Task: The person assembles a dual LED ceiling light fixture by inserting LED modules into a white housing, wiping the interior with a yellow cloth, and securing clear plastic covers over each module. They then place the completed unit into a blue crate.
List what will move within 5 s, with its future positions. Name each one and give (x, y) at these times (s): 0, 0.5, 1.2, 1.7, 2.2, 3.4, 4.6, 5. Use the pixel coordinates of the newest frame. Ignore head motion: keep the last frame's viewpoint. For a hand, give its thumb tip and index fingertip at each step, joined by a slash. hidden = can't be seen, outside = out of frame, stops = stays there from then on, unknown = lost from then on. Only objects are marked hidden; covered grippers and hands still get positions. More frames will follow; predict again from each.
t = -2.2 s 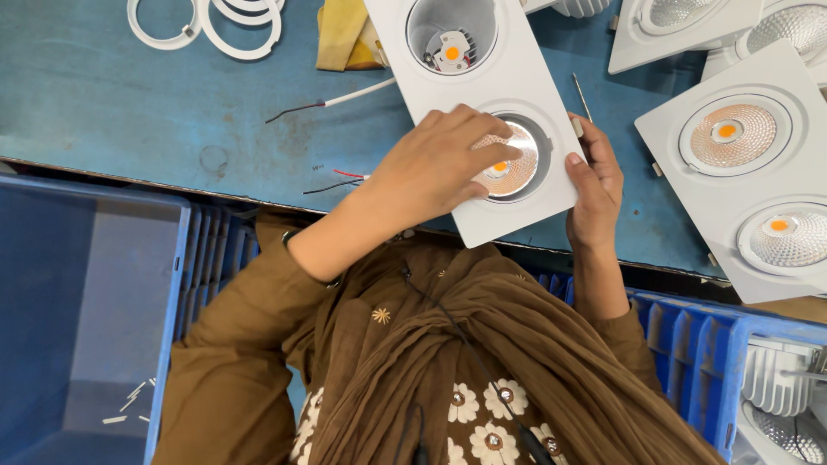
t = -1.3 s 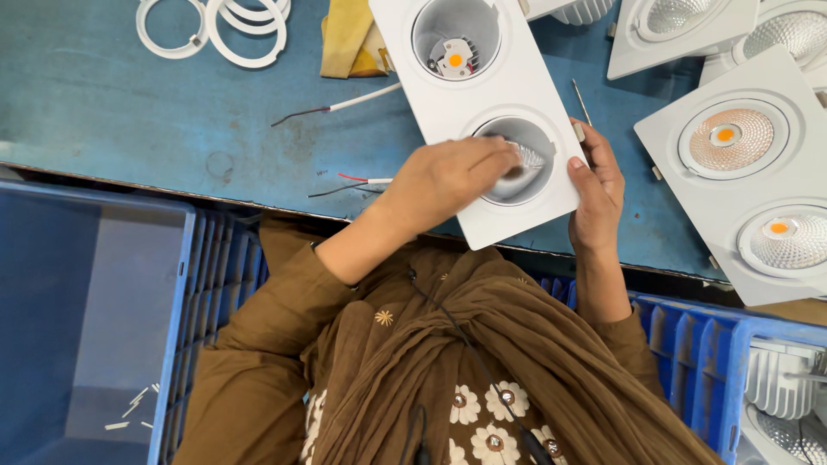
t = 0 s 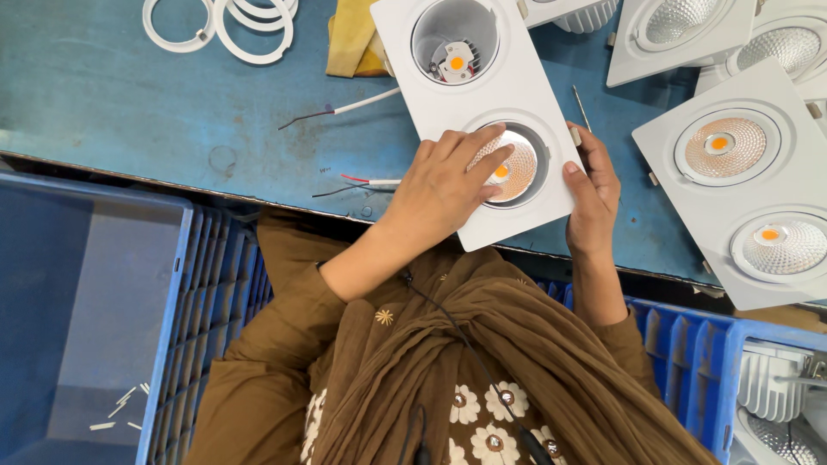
left hand: (494, 196)/(509, 148) (491, 197)/(512, 150) (519, 200)/(512, 139) (524, 194)/(520, 140) (513, 204)/(527, 152) (491, 208)/(516, 165) (499, 194)/(519, 150) (532, 137)/(548, 64)
right hand: (568, 167)/(568, 128) (567, 167)/(570, 128) (567, 166)/(569, 127) (567, 168)/(569, 129) (569, 168)/(570, 129) (559, 172)/(564, 134) (484, 239)/(511, 186) (506, 226)/(512, 189)

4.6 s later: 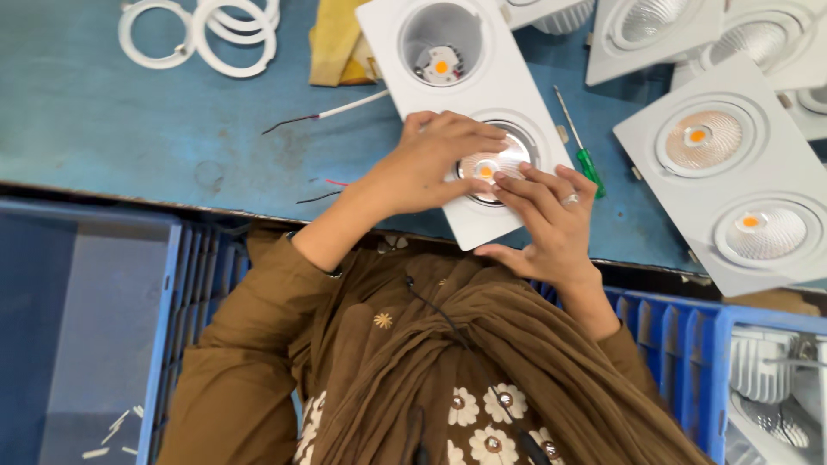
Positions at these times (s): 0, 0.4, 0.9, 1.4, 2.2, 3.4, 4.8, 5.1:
left hand: (486, 196)/(503, 152) (514, 138)/(527, 66) (505, 151)/(539, 82) (504, 152)/(540, 74) (503, 157)/(539, 92) (525, 128)/(523, 82) outside outside
right hand: (473, 241)/(496, 187) (494, 227)/(498, 191) (511, 219)/(506, 189) (508, 214)/(505, 189) (515, 213)/(502, 194) (491, 215)/(475, 190) (470, 150)/(496, 89) (473, 152)/(501, 88)

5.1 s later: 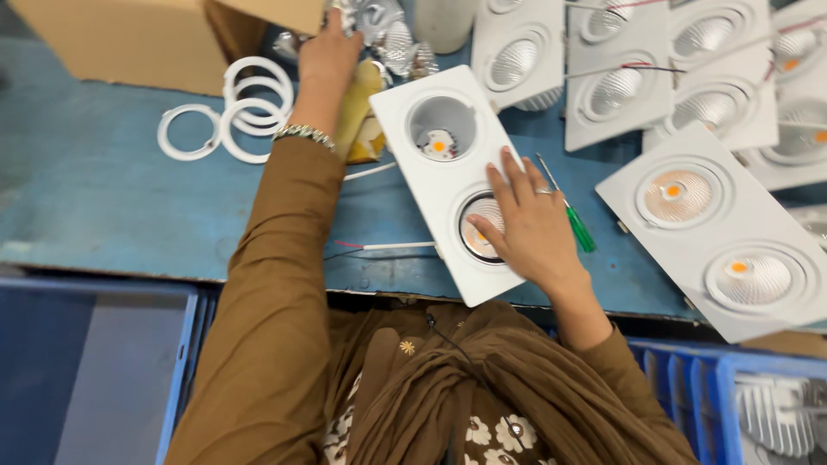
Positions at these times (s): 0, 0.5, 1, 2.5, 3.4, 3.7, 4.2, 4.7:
faceted silver reflector cup: hidden (351, 52) (444, 127) stops
left hand: (346, 48)/(353, 39) (364, 74)/(344, 38) (448, 124)/(432, 97) (439, 123)/(416, 75) (441, 127)/(411, 89) (439, 122)/(411, 94) (443, 121)/(411, 96) (451, 107)/(419, 82)
right hand: (471, 220)/(492, 166) (469, 220)/(490, 166) (470, 224)/(496, 171) (452, 203)/(460, 150) (450, 201)/(460, 150) (447, 198)/(457, 152) (444, 193)/(452, 149) (450, 173)/(458, 153)

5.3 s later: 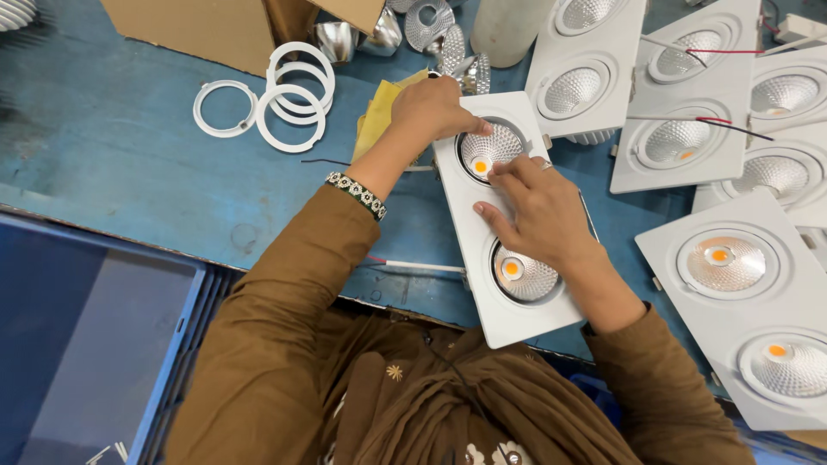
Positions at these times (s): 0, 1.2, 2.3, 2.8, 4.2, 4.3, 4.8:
white dual LED fixture housing: (509, 209) (510, 205) (510, 206) (511, 207) (494, 222) (496, 223) (487, 219)
faceted silver reflector cup: (492, 151) (492, 145) (507, 175) stops
white plastic retaining ring: (291, 119) (291, 119) (292, 127) (329, 107) (494, 280) (496, 280) hidden
left hand: (488, 135)/(448, 109) (494, 134)/(448, 118) (298, 145)/(331, 122) (375, 182)/(354, 98) (507, 332)/(527, 250) (511, 333)/(531, 251) (560, 313)/(550, 231)
right hand: (480, 207)/(492, 178) (483, 203)/(483, 178) (564, 233)/(554, 209) (552, 250)/(546, 222) (543, 260)/(533, 235) (543, 259)/(533, 234) (580, 256)/(527, 238)

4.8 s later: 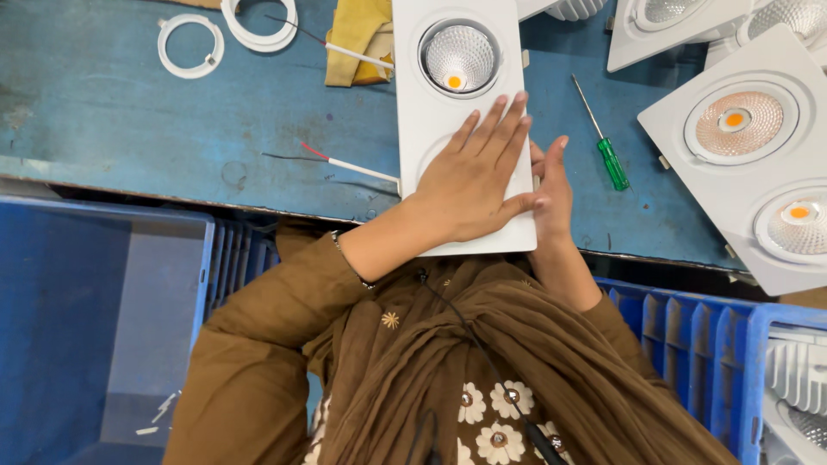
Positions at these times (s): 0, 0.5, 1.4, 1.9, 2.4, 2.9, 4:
left hand: (542, 203)/(524, 115) (550, 198)/(527, 107) (566, 214)/(552, 97) (567, 197)/(557, 77) (528, 169)/(511, 82) (558, 217)/(544, 105) (429, 125)/(433, 40)
right hand: (566, 141)/(510, 134) (567, 145)/(507, 137) (560, 148)/(523, 124) (536, 144)/(518, 124) (519, 156)/(502, 158) (514, 161)/(500, 137) (519, 143)/(491, 143)

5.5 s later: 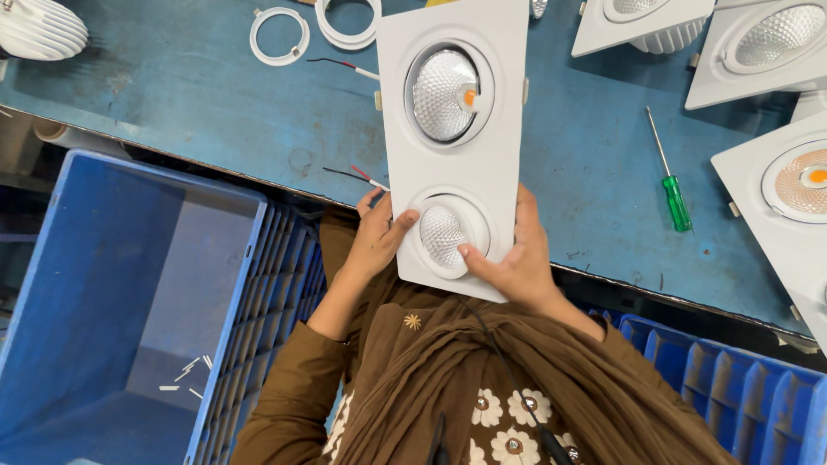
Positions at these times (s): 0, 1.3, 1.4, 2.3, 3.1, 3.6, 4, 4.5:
white dual LED fixture housing: (450, 161) (506, 126) (505, 127) (503, 131) (503, 122) (503, 122) (502, 123) (496, 125)
left hand: (416, 210)/(415, 192) (462, 161)/(458, 156) (462, 161)/(459, 156) (466, 165)/(460, 163) (461, 160)/(458, 160) (461, 160)/(457, 159) (457, 164)/(456, 158) (451, 165)/(450, 162)
right hand: (465, 246)/(499, 180) (447, 197)/(496, 94) (437, 196)/(485, 101) (436, 182)/(500, 85) (621, 55)/(574, 144) (525, 181)/(524, 223) (575, 63)/(613, 124) (501, 109)/(546, 142)

